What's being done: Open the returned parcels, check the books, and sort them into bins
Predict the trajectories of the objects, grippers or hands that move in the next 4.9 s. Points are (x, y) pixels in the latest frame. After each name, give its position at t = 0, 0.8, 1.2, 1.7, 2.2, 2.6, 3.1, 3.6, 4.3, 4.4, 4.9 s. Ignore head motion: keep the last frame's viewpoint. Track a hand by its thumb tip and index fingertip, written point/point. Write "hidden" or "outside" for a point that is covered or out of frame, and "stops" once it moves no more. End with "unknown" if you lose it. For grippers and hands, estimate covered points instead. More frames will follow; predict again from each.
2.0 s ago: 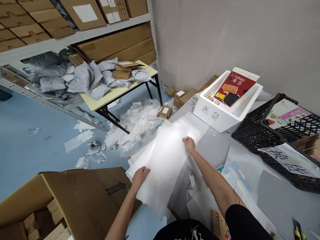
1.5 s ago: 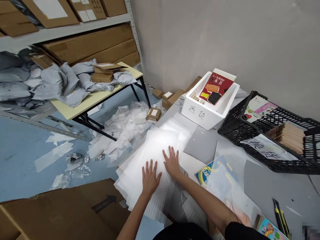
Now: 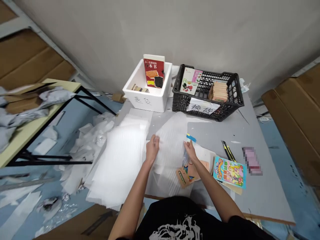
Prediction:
white foam sheet: (171, 143) (122, 167) (124, 166) (127, 159) (125, 160) (125, 160) (125, 160) hidden hidden hidden hidden
white foam sheet: hidden (170, 165) (170, 165) (170, 165) (170, 165) (174, 169) (182, 167) (137, 159) (120, 161) stops
blue book with banana cover: (190, 140) (190, 140) (190, 140) (190, 140) (190, 140) (190, 140) (190, 140) (190, 140) (190, 140) (190, 140) (185, 145)
left hand: (158, 138)/(158, 137) (109, 178)/(103, 171) (112, 167)/(106, 164) (114, 156)/(110, 150) (129, 154)/(128, 146) (148, 161)/(149, 156) (174, 161)/(174, 162) (123, 151)/(123, 153) (110, 161)/(110, 160) (112, 161)/(110, 156) (130, 160)/(130, 152)
right hand: (185, 142)/(189, 139) (142, 158)/(142, 160) (140, 161)/(146, 154) (137, 165)/(143, 157) (147, 161)/(149, 153) (181, 171)/(183, 162) (179, 174)/(181, 167) (178, 171)/(181, 164) (136, 161)/(134, 151) (136, 160)/(134, 152) (163, 144)/(165, 137)

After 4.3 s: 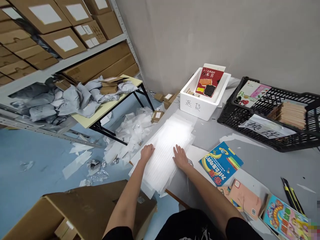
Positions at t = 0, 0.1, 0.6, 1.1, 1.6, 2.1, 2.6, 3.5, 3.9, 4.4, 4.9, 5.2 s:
blue book with banana cover: (221, 163) (221, 163) (223, 159) (219, 161) (231, 161) (247, 161) (241, 158) (245, 170) (243, 171) (247, 165) (252, 161) (248, 164)
left hand: (153, 149)/(153, 148) (155, 150)/(154, 144) (170, 154)/(170, 147) (204, 160)/(202, 162) (225, 159)/(222, 161) (244, 150)/(238, 151) (219, 138)/(211, 135) (254, 143)/(256, 142) (262, 146)/(257, 147) (241, 141)/(238, 139) (233, 136)/(231, 133) (232, 134)/(232, 134)
right hand: (175, 157)/(174, 148) (174, 156)/(173, 148) (205, 152)/(207, 145) (219, 162)/(224, 153) (226, 158)/(233, 143) (239, 153)/(236, 154) (257, 146)/(250, 144) (258, 147)/(248, 149) (253, 149)/(243, 150) (266, 148)/(254, 149) (276, 154)/(264, 154) (273, 151)/(263, 152)

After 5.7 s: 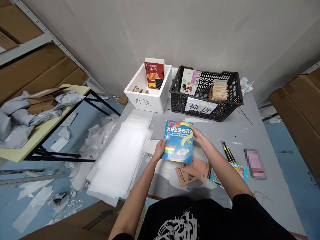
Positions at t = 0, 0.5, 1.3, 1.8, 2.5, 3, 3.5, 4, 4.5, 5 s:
blue book with banana cover: (178, 141) (173, 135) (174, 135) (174, 134) (173, 143) (180, 144) (183, 142) (173, 134) (174, 135) (181, 139)
left hand: (167, 138)/(167, 144) (162, 132)/(166, 135) (171, 132)/(173, 128) (170, 124)/(172, 123) (163, 125)/(162, 126) (167, 126)/(165, 128) (175, 131)/(173, 131) (164, 128)/(162, 128) (166, 131)/(165, 132) (166, 143)/(169, 140)
right hand: (187, 125)/(185, 128) (185, 135)/(182, 136) (190, 140)/(191, 137) (189, 141)/(188, 137) (190, 136)/(191, 141) (197, 131)/(193, 136) (200, 125)/(197, 129) (185, 140)/(185, 142) (188, 138)/(188, 143) (190, 136)/(189, 135)

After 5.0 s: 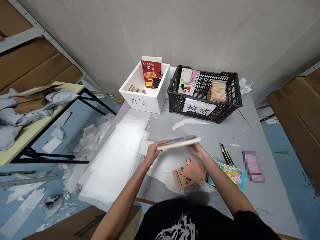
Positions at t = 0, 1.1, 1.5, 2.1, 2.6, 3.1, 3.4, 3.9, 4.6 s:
blue book with banana cover: (178, 143) (162, 141) stops
small peach paperback: (194, 171) (194, 171) (193, 169) (194, 170) (203, 156) (203, 156) (204, 156) (209, 144) (208, 136)
left hand: (162, 145)/(166, 143) (153, 145)/(154, 137) (181, 168)/(181, 164) (192, 155)/(190, 158) (193, 144)/(195, 150) (194, 141)/(193, 148) (196, 140)/(193, 148) (205, 151)/(204, 156) (192, 137)/(192, 142)
right hand: (188, 138)/(187, 137) (181, 148)/(178, 143) (195, 174)/(195, 161) (195, 163)/(194, 164) (210, 151)/(208, 152) (210, 152)/(207, 151) (212, 151)/(209, 150) (210, 142)/(206, 142) (216, 138)/(214, 137)

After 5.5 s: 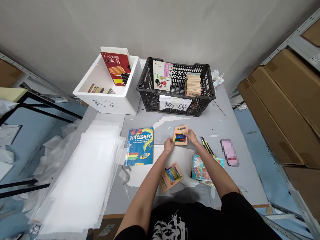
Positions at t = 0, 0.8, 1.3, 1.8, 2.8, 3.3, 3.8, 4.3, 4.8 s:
small peach paperback: (171, 177) (171, 176) (172, 171) (172, 175) (185, 156) (190, 152) (189, 154) (185, 137) (182, 132)
left hand: (174, 143)/(175, 139) (164, 179)/(162, 171) (163, 164)/(164, 164) (167, 162)/(164, 165) (186, 166)/(184, 163) (188, 170)/(188, 172) (182, 166)/(185, 168) (177, 141)/(178, 141) (176, 140)/(177, 136)
right hand: (183, 133)/(185, 132) (178, 175)/(176, 167) (183, 164)/(182, 163) (186, 164)/(185, 160) (185, 148)/(184, 149) (190, 145)/(189, 148) unknown

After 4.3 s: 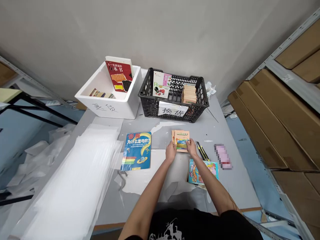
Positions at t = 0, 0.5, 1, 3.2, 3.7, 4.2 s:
colorful cartoon book: (202, 172) (202, 172) (202, 172) (162, 156) (154, 144) (135, 153)
right hand: (186, 140)/(185, 139) (183, 141)/(184, 137) (189, 147)/(189, 145) (169, 151)/(168, 156) (164, 145)/(166, 151) (144, 163)/(144, 160)

